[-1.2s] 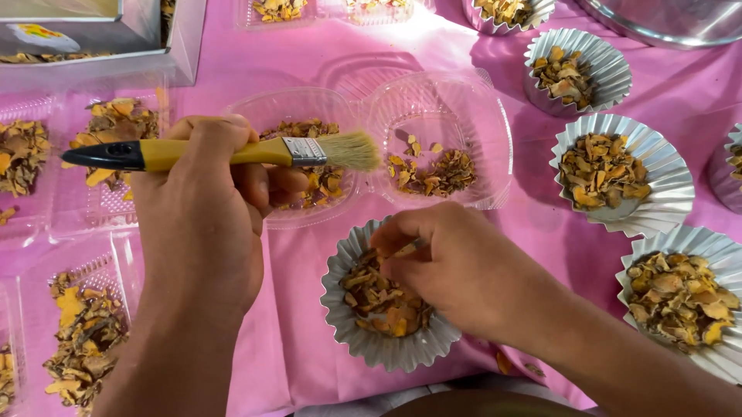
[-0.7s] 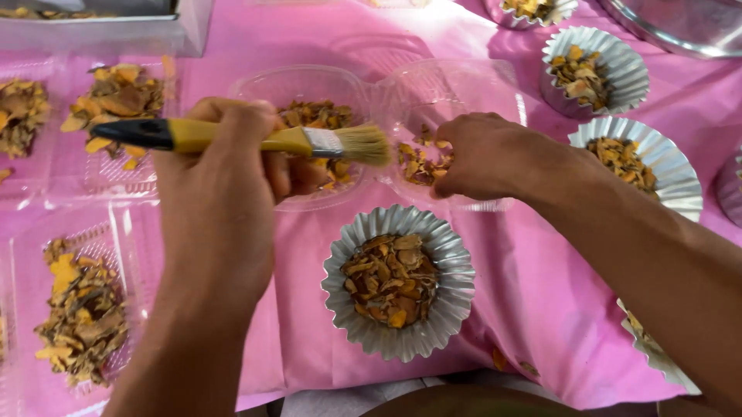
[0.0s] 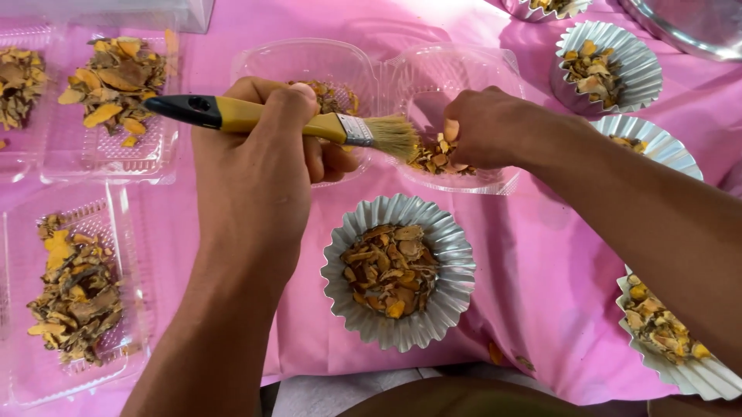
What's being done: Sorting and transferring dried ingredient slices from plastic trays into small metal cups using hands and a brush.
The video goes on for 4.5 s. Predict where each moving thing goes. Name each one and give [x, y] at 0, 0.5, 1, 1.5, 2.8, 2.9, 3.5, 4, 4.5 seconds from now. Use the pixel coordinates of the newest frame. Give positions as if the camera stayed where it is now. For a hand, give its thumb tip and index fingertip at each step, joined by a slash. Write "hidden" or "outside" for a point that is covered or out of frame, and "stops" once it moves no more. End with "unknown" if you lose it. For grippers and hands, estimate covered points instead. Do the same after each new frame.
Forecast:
yellow paintbrush with black tip: [281, 120] [283, 109] [245, 114] [325, 62] [280, 87] [298, 89] [377, 108] [314, 105] [256, 97]
pinch of dried yellow-brown slices: [445, 151] [430, 147] [450, 126] [450, 108] hidden hidden hidden hidden hidden
pinch of small dried slice fragments: [427, 162] [427, 162] [427, 162] [427, 162] [427, 162] [427, 162] [444, 153] [424, 154] hidden
left hand: [303, 100]/[301, 127] [307, 87]/[302, 116] [272, 88]/[274, 120] [349, 52]/[356, 61] [303, 75]/[301, 103] [331, 67]/[337, 85] [392, 96]/[400, 108] [328, 97]/[337, 108] [283, 71]/[287, 95]
right hand: [452, 166]/[454, 142] [433, 167]/[426, 141] [439, 116]/[437, 112] [458, 92]/[450, 97] [422, 202]/[412, 213] [447, 170]/[439, 154] [432, 166]/[425, 163] [419, 170]/[414, 176] [400, 244]/[399, 212]

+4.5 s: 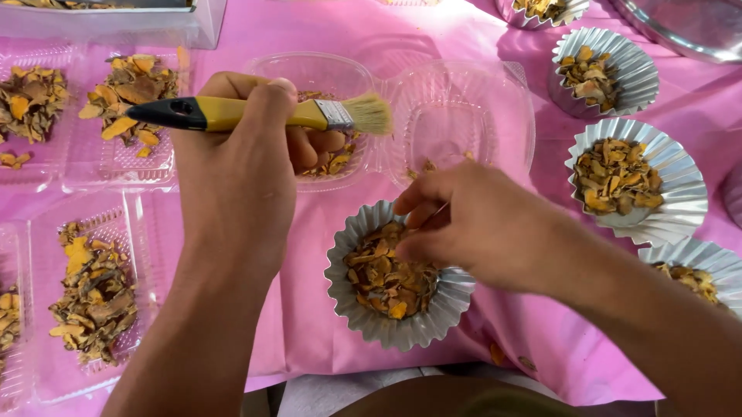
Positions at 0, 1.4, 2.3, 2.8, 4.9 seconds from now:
yellow paintbrush with black tip: [260, 114] [351, 131] [399, 133] [381, 112] [450, 139]
left hand: [285, 90]/[288, 111] [370, 122]/[375, 135] [416, 138]/[414, 158] [392, 111]/[402, 124] [333, 216]/[349, 212]
right hand: [397, 248]/[397, 218] [439, 185]/[433, 183] [429, 191]/[441, 207] [440, 195]/[436, 193] unknown

